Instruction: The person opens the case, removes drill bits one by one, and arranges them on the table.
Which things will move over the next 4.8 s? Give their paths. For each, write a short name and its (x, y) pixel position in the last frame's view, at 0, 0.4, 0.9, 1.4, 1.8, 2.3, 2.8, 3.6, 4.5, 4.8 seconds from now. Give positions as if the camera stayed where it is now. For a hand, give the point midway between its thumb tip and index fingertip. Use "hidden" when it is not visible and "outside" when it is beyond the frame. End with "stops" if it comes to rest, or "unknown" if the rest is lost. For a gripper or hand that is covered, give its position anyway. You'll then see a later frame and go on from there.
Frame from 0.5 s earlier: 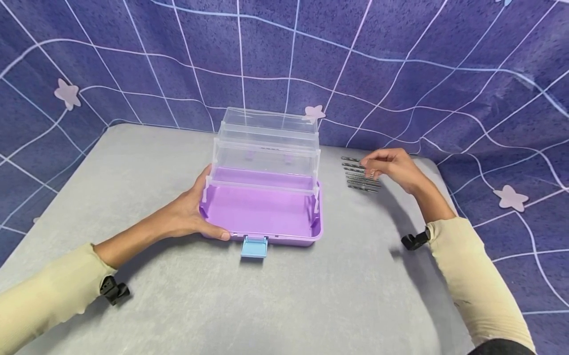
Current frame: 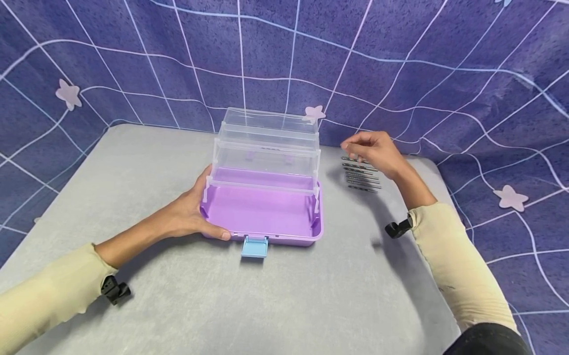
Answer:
short metal twist drill bit: (271, 149) (271, 149) (271, 149) (271, 149) (275, 150) (278, 144) (289, 136) (322, 143) (352, 159) (355, 166)
right hand: (337, 147) (314, 140) (289, 141) (283, 145) (284, 146) (288, 144) (300, 139) (333, 146) (360, 164) (363, 173)

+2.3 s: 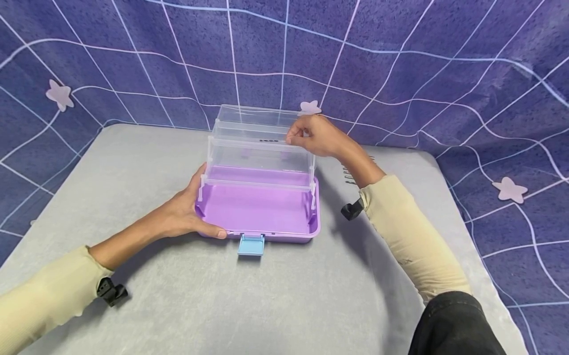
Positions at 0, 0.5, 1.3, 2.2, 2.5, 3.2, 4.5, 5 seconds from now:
short metal twist drill bit: (272, 141) (284, 133) (317, 138) (348, 154) (351, 162) (356, 186) stops
right hand: (282, 141) (294, 135) (328, 142) (356, 160) (360, 169) (364, 188) stops

